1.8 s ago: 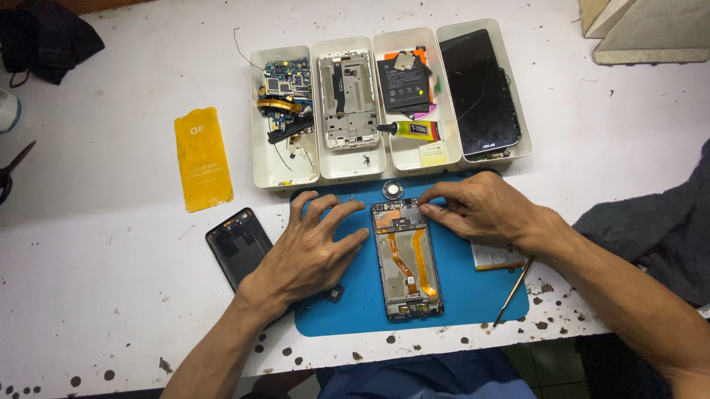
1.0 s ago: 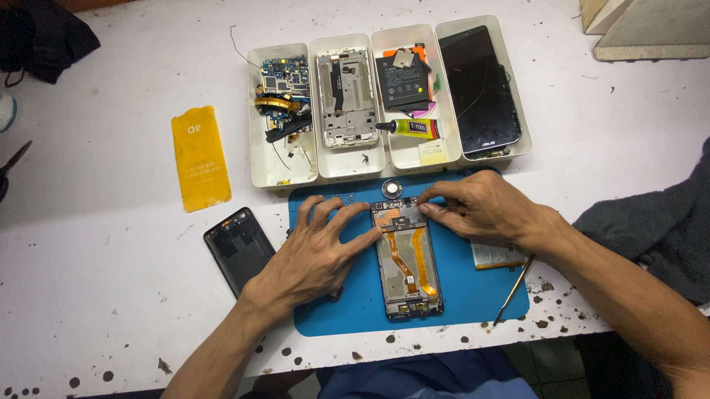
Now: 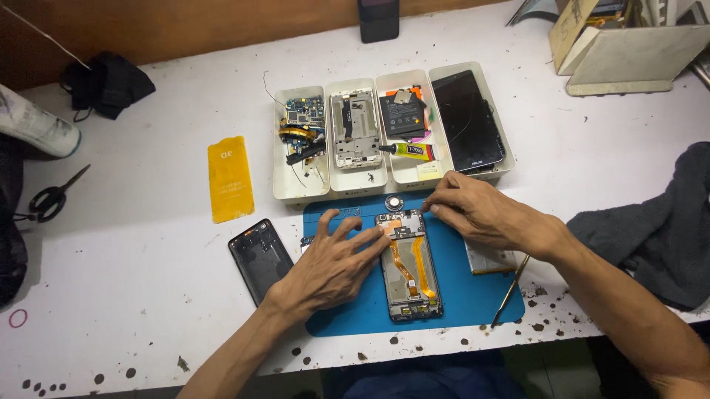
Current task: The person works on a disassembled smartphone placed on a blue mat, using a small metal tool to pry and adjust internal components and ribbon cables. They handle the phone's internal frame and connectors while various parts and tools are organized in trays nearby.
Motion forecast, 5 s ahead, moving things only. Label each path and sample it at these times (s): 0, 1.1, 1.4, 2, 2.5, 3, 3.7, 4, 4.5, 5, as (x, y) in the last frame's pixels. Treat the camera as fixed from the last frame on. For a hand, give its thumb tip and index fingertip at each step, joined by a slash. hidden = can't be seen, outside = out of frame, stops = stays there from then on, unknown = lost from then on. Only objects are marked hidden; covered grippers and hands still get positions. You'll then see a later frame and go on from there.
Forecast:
left hand: (372, 260)/(389, 241) (308, 214)/(310, 211) (380, 229)/(381, 214) (381, 229)/(388, 207) (388, 234)/(393, 208) (391, 239)/(393, 212) (396, 242)/(396, 204) (393, 239)/(394, 203) stops
right hand: (433, 204)/(428, 207) (440, 251)/(428, 219) (436, 254)/(431, 226) (438, 248)/(442, 240) (427, 206)/(420, 198) (427, 209)/(411, 203) (434, 207)/(421, 196) (428, 203)/(416, 194) (434, 211)/(422, 198) (433, 215)/(420, 200)

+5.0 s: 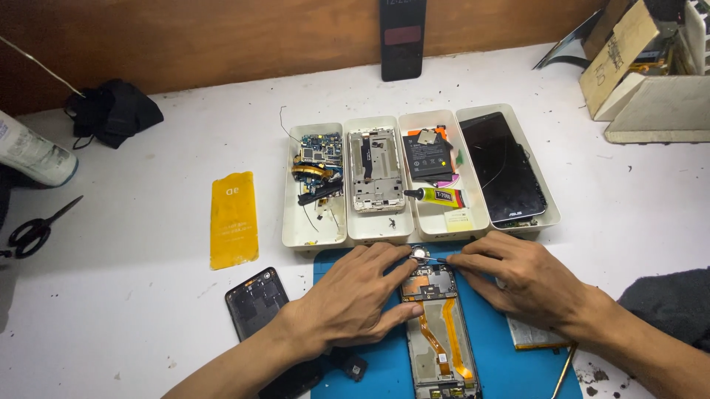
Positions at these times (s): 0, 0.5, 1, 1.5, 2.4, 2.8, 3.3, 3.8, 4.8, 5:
small black-handled precision screwdriver: (445, 260) (455, 259) (449, 262) (452, 263) (458, 261) (460, 260) (448, 260) (451, 259) (462, 259) (461, 258)
right hand: (463, 278)/(449, 260) (469, 273)/(463, 259) (472, 278)/(453, 261) (473, 279)/(455, 262) (477, 275)/(464, 260) (477, 275)/(464, 261) (473, 275)/(454, 257) (468, 263)/(459, 262) (472, 261)/(466, 259) (471, 259)/(466, 258)

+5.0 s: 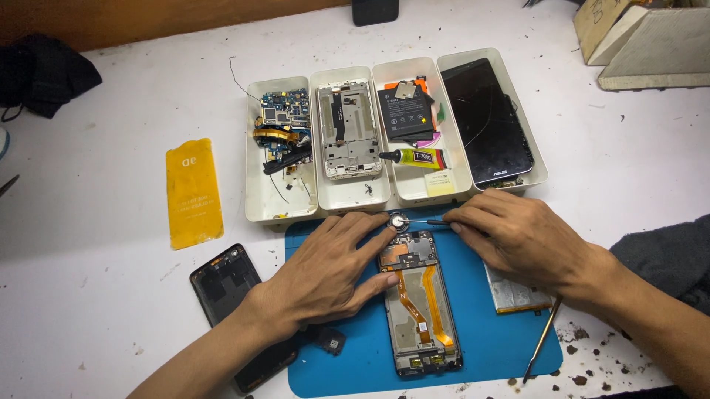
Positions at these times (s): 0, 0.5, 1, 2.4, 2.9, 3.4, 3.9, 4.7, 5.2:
small black-handled precision screwdriver: (440, 223) (441, 223) (441, 225) (446, 222) (447, 224) (446, 224) (417, 224) (435, 234) (423, 236)
left hand: (399, 275)/(395, 230) (397, 275)/(395, 229) (398, 273)/(395, 230) (397, 276)/(395, 230) (398, 276)/(394, 231) (397, 275)/(394, 230) (396, 276)/(396, 230) (395, 278)/(397, 226) (276, 241)/(269, 246)
right hand: (451, 223)/(446, 222) (454, 226)/(449, 220) (452, 228)/(446, 223) (451, 224)/(440, 215) (451, 225)/(440, 211) (449, 226)/(440, 210) (432, 225)/(421, 225) (452, 250)/(438, 235) (449, 256)/(446, 251)

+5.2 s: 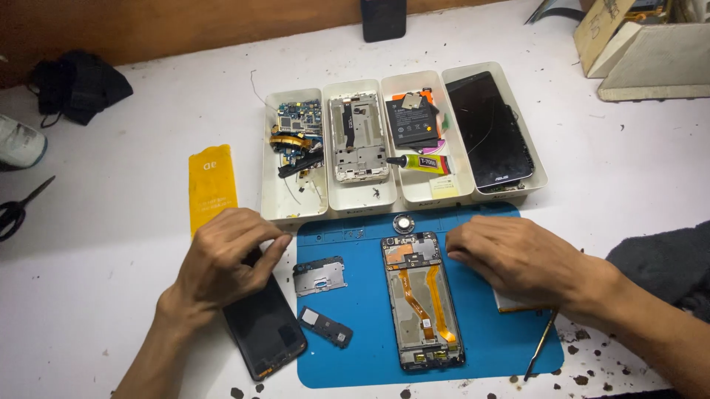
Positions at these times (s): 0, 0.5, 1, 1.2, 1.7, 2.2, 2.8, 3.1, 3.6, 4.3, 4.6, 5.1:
small black-handled precision screwdriver: (428, 236) (416, 237) (403, 238) (371, 236) (357, 231) (357, 231) (439, 213) (455, 209) stops
left hand: (290, 238)/(283, 243) (269, 228)/(257, 235) (270, 232)/(256, 242) (272, 233)/(258, 241) (272, 233)/(258, 243) (274, 233)/(259, 243) (293, 246)/(283, 244) (361, 297)/(368, 254) (404, 308)/(407, 255) stops
right hand: (453, 255)/(451, 251) (457, 260)/(450, 247) (416, 254)/(394, 236) (372, 242)/(362, 240) (354, 242)/(347, 232) (353, 244)/(347, 232) (442, 211)/(431, 203) (446, 214)/(437, 208) (442, 217)/(433, 210) stops

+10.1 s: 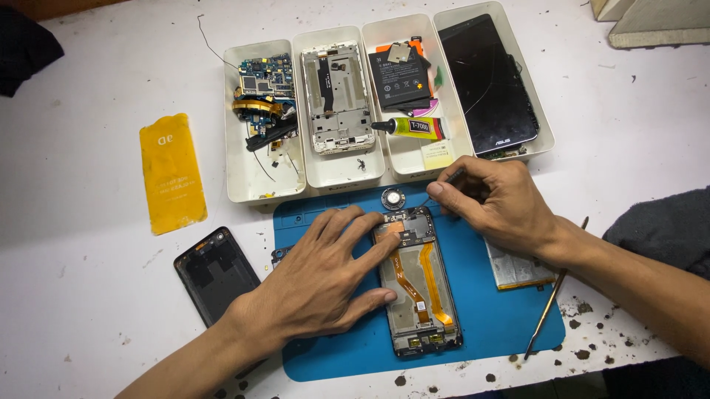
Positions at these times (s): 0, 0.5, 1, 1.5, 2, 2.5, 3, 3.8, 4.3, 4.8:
small black-handled precision screwdriver: (450, 180) (463, 179) (458, 188) (455, 192) (455, 197) (450, 203) stops
left hand: (395, 296)/(398, 234) (396, 296)/(397, 234) (395, 296)/(398, 235) (395, 295)/(398, 235) (394, 295)/(397, 236) (395, 296)/(398, 235) (395, 296)/(398, 234) (396, 296)/(397, 237) (396, 296)/(397, 236) (408, 284)/(403, 221)
right hand: (433, 194)/(436, 191) (449, 193)/(448, 192) (462, 194)/(453, 184) (461, 201)/(453, 188) (455, 206)/(448, 195) (446, 212)/(441, 202) stops

